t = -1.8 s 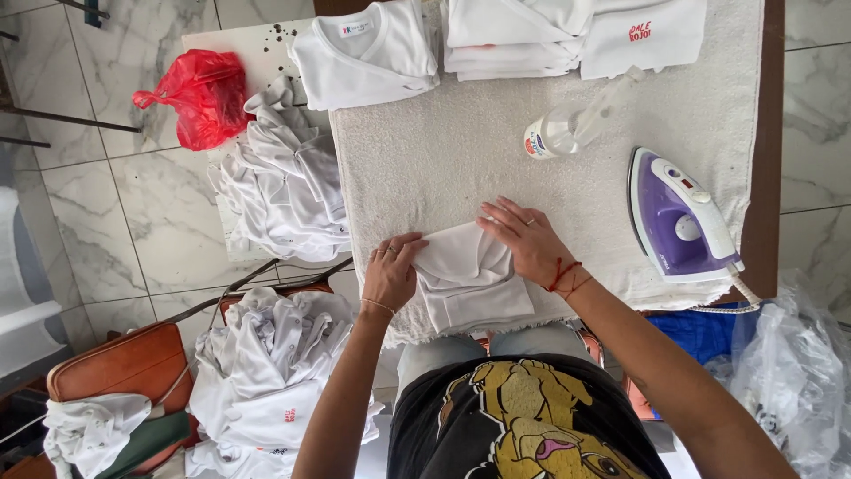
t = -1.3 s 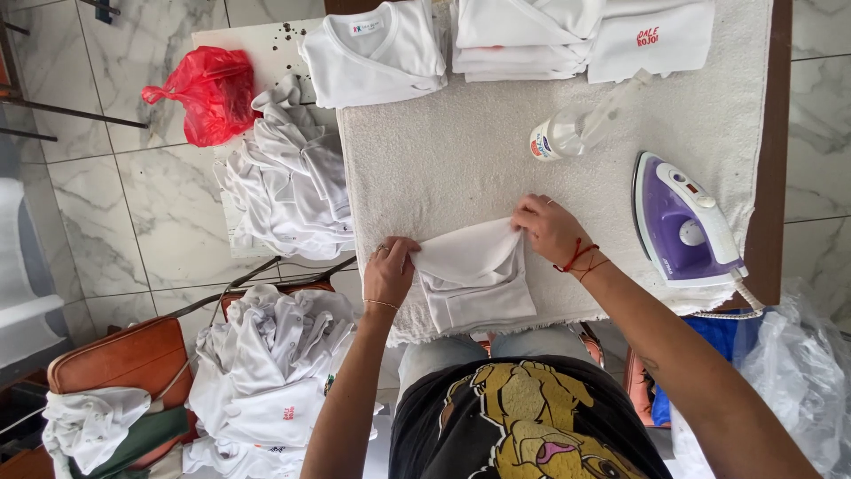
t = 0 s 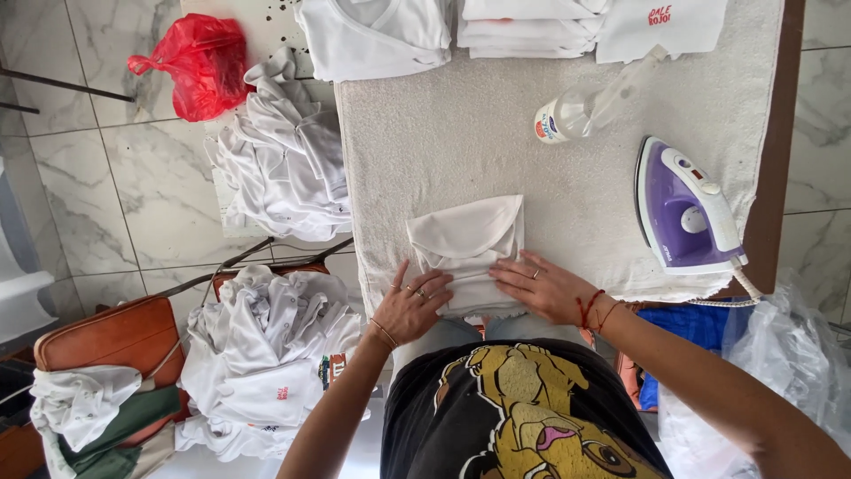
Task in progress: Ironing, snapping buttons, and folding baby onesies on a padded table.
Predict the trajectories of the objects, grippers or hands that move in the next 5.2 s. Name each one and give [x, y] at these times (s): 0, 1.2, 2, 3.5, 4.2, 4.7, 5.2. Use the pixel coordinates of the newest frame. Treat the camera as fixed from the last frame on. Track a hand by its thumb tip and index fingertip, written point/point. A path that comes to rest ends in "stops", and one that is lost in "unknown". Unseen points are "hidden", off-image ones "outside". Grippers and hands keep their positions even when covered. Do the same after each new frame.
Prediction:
white baby onesie: [468, 253] [460, 231] [370, 21] [379, 36] stops
white baby onesie: hidden hidden hidden [433, 274] [501, 254] [508, 271] [498, 342]
left hand: [437, 306]/[452, 292] [429, 228]/[400, 208] [298, 47]/[286, 38] [455, 311]/[444, 300] [487, 275]/[449, 258] [468, 292]/[464, 277] [430, 322]/[401, 308]
right hand: [520, 295]/[493, 285] [479, 226]/[507, 182] [411, 1]/outside [456, 293]/[454, 261] [529, 241]/[504, 239] [522, 260]/[532, 248] [618, 299]/[651, 286]

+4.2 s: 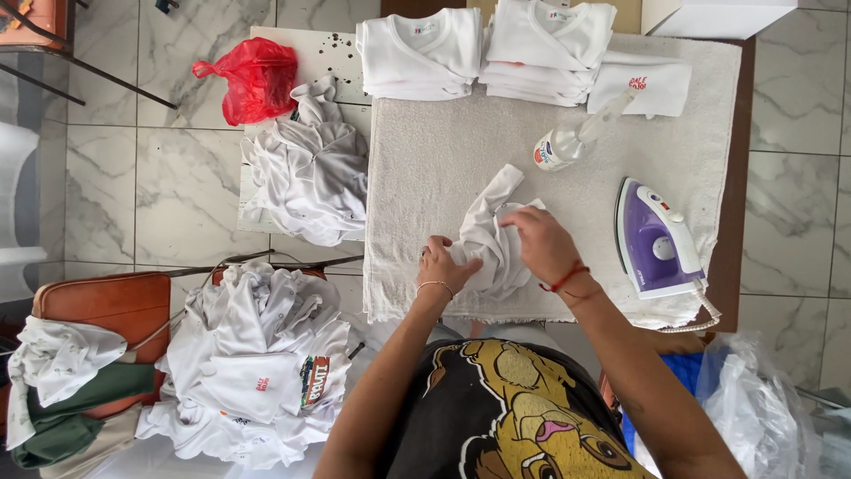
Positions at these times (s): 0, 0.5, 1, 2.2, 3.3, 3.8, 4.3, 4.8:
white baby onesie: [495, 242] [500, 246] [489, 280] [471, 225] [461, 219] [476, 209] [490, 196] [484, 207]
left hand: [480, 263]/[447, 248] [462, 271]/[461, 257] [436, 251]/[413, 235] [451, 272]/[454, 271] [457, 213]/[449, 214] [468, 212]/[464, 223] [473, 222]/[475, 244] [419, 243]/[408, 261]
right hand: [520, 228]/[499, 223] [513, 228]/[523, 217] [589, 256]/[616, 251] [540, 266]/[549, 261] [463, 216]/[465, 218] [468, 220]/[472, 232] [489, 230]/[502, 252] [591, 261]/[608, 281]

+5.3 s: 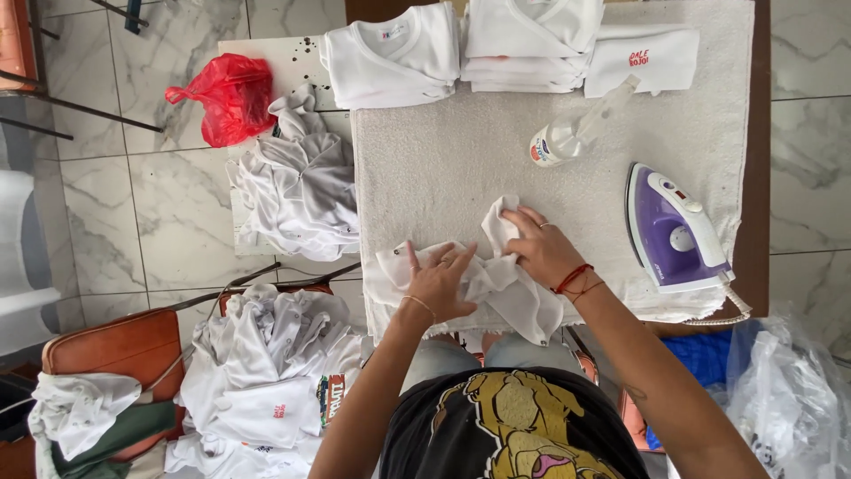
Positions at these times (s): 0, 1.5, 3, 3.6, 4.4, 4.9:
white baby onesie: [481, 277] [472, 235] stops
purple and white steam iron: [675, 229] [675, 229] [495, 295] [480, 282] [461, 241] [505, 224]
left hand: [474, 311]/[475, 249] [511, 326]/[500, 303] [519, 179]/[524, 171] [429, 192]/[409, 182] [413, 171]/[402, 179] [413, 172]/[400, 180]
right hand: [518, 253]/[509, 250] [611, 237]/[624, 237] [489, 295]/[514, 268] [471, 287]/[484, 254] [446, 239]/[463, 206] [497, 212]/[521, 185]

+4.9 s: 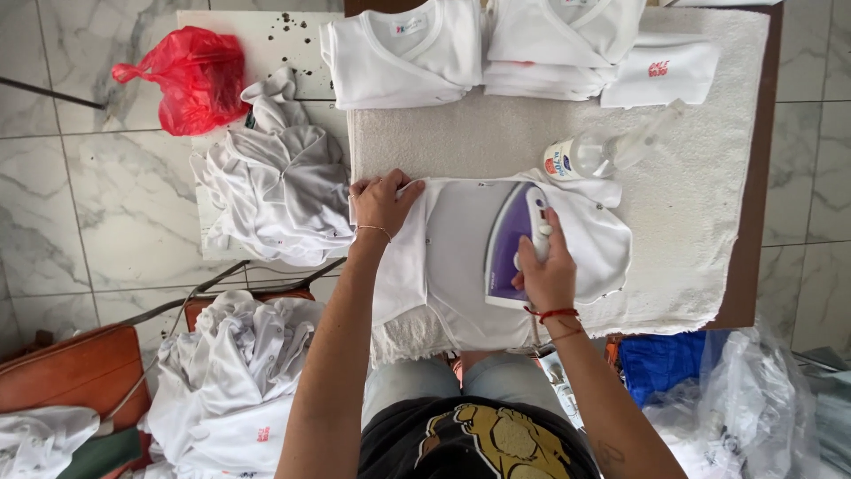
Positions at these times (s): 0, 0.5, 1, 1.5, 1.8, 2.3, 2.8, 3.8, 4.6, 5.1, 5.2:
purple and white steam iron: [521, 245] [473, 265] [519, 252] [508, 272] [480, 330] [496, 316] [471, 303] [464, 276] [522, 296] [683, 290] [681, 283]
left hand: [422, 184]/[405, 191] [423, 185]/[406, 189] [423, 174]/[405, 171] [472, 346]/[459, 349] [460, 358]/[460, 370] [381, 363]/[391, 369] [377, 337]/[388, 344] [396, 302]/[400, 310] [412, 272]/[413, 266] [645, 273]/[616, 256] [647, 268]/[614, 247]
right hand: [524, 240]/[548, 210] [471, 272]/[482, 232] [515, 266]/[515, 225] [508, 293]/[494, 253] [473, 354]/[464, 309] [486, 330]/[501, 288] [460, 307]/[486, 271] [463, 271]/[490, 244] [526, 298]/[530, 255] [710, 287]/[731, 260] [712, 280]/[732, 254]

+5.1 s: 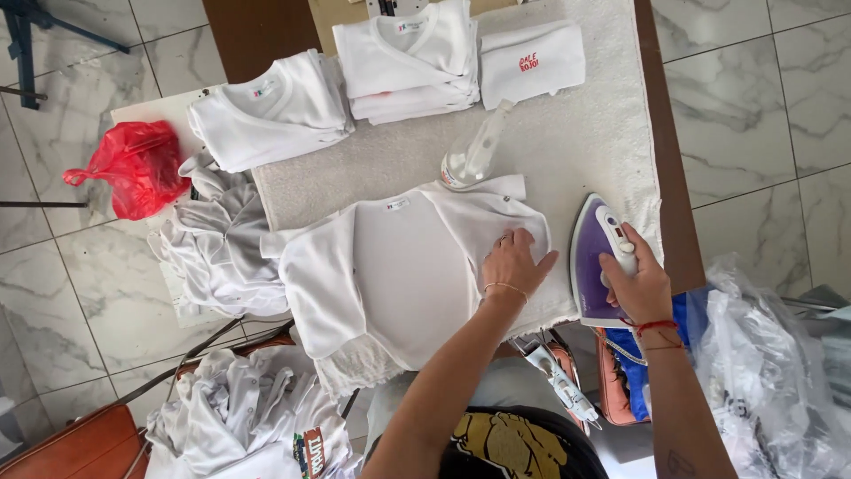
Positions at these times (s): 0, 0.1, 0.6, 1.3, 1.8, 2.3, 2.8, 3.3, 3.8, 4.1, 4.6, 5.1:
white baby onesie: [412, 269] [412, 271] [392, 271] [391, 269] [385, 270] [386, 271] [389, 271] [385, 269] stops
purple and white steam iron: [605, 262] [603, 256] [604, 250] [604, 250] [604, 250] [604, 250] [604, 250] [604, 250] [604, 250] [605, 248] [438, 299] [424, 290]
left hand: [554, 255]/[528, 245] [561, 250]/[527, 235] [423, 324]/[418, 327] [376, 300]/[367, 303] [380, 310]/[355, 279] [392, 326]/[367, 285] [407, 330]/[391, 329] [415, 323]/[413, 335] [399, 329]/[381, 347] [383, 251]/[367, 243] [377, 236]/[368, 239] [372, 238]/[367, 237]
right hand: [602, 259]/[620, 227] [605, 251]/[622, 221] [525, 261]/[520, 250] [463, 291]/[476, 283] [457, 313]/[461, 291] [475, 302]/[465, 300] [447, 324]/[450, 318] [443, 316]/[446, 315] [516, 285]/[522, 289] [600, 251]/[642, 236] [422, 301]/[440, 266] [396, 297]/[415, 257]

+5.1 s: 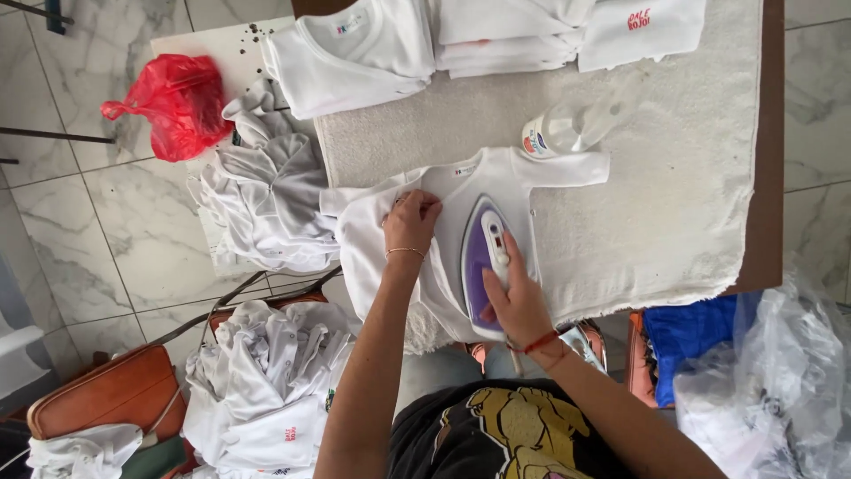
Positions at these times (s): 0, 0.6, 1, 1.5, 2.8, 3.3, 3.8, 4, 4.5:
white baby onesie: [449, 242] [449, 242] [448, 245] [448, 245] [441, 245] [446, 244] [448, 244] [450, 243] [469, 246]
purple and white steam iron: [489, 266] [473, 272] [495, 253] [516, 278] [488, 233] [479, 267] [457, 250] [461, 236] [578, 257]
left hand: [439, 206]/[433, 205] [413, 232]/[414, 225] [379, 260]/[377, 255] [383, 291]/[379, 285] [418, 245]/[413, 252] [412, 246]/[418, 254] [374, 238]/[389, 244] [376, 238]/[390, 246] [460, 203]/[459, 202]
right hand: [481, 274]/[501, 233] [470, 305]/[452, 264] [493, 284]/[462, 262] [527, 320]/[480, 314] [487, 239]/[506, 202] [478, 272]/[497, 226] [452, 257]/[478, 221] [457, 237]/[484, 198] [585, 265]/[586, 221]

